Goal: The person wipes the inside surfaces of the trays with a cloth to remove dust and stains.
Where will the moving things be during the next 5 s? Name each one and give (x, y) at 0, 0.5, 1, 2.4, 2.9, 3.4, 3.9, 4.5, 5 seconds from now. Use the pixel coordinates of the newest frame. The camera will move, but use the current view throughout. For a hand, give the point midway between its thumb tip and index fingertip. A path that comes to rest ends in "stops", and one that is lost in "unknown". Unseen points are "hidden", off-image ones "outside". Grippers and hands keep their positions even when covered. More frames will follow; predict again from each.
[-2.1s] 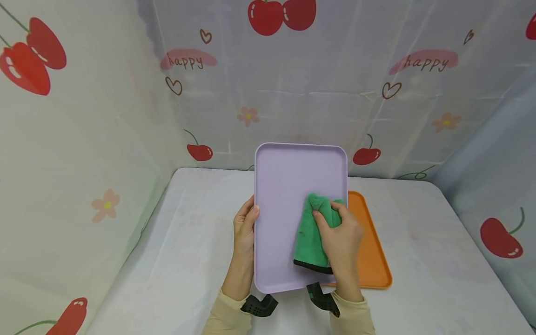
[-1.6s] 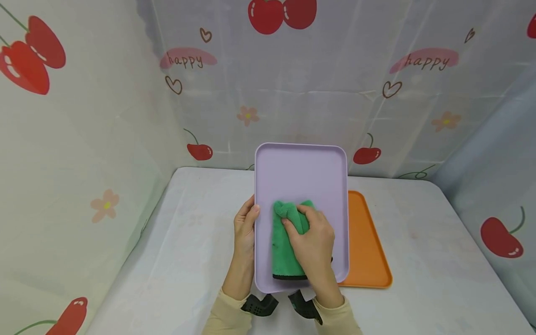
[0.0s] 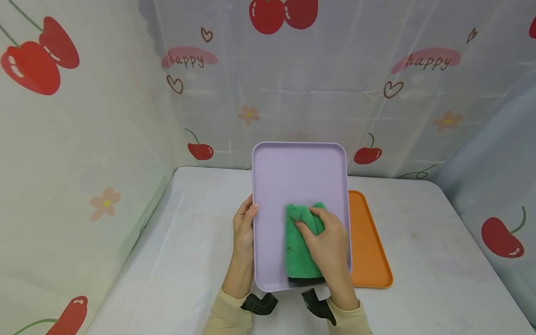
green cloth with black trim: (305, 241) (326, 240) (321, 241) (276, 253) (280, 254) (309, 249) (326, 250) (316, 252) (290, 258)
right hand: (305, 217) (332, 213) (331, 216) (272, 230) (277, 229) (309, 224) (331, 221) (320, 225) (288, 233)

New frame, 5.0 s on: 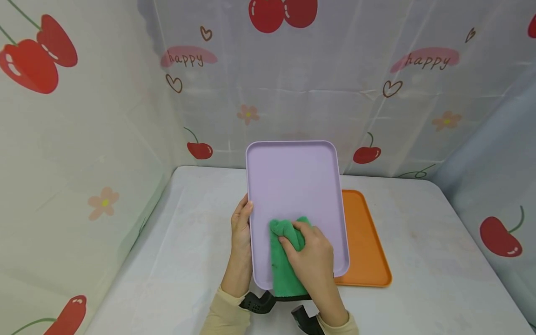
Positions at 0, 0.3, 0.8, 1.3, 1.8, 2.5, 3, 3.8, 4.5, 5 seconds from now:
green cloth with black trim: (290, 257) (275, 264) (275, 264) (285, 262) (315, 255) (322, 255) (309, 261) (272, 272) (285, 268) (298, 266)
right hand: (288, 232) (271, 240) (270, 240) (281, 236) (314, 228) (327, 229) (310, 234) (265, 249) (281, 244) unknown

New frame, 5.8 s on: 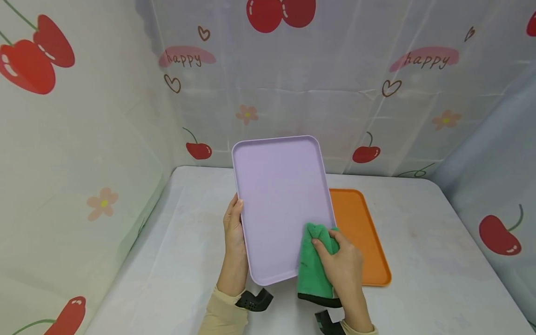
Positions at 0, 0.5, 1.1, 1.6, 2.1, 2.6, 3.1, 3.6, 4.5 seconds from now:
lavender plastic tray: (285, 207) (284, 207) (287, 207) (291, 209) (294, 211) (294, 211) (292, 211) (273, 213) (255, 228)
green cloth with black trim: (317, 263) (306, 271) (277, 285) (276, 287) (283, 290) (319, 284) (346, 274) (391, 256) (419, 256)
left hand: (245, 196) (243, 195) (248, 196) (250, 196) (253, 197) (254, 197) (253, 197) (233, 197) (224, 209)
right hand: (323, 236) (306, 245) (273, 259) (269, 265) (276, 267) (313, 263) (342, 251) (393, 232) (421, 233)

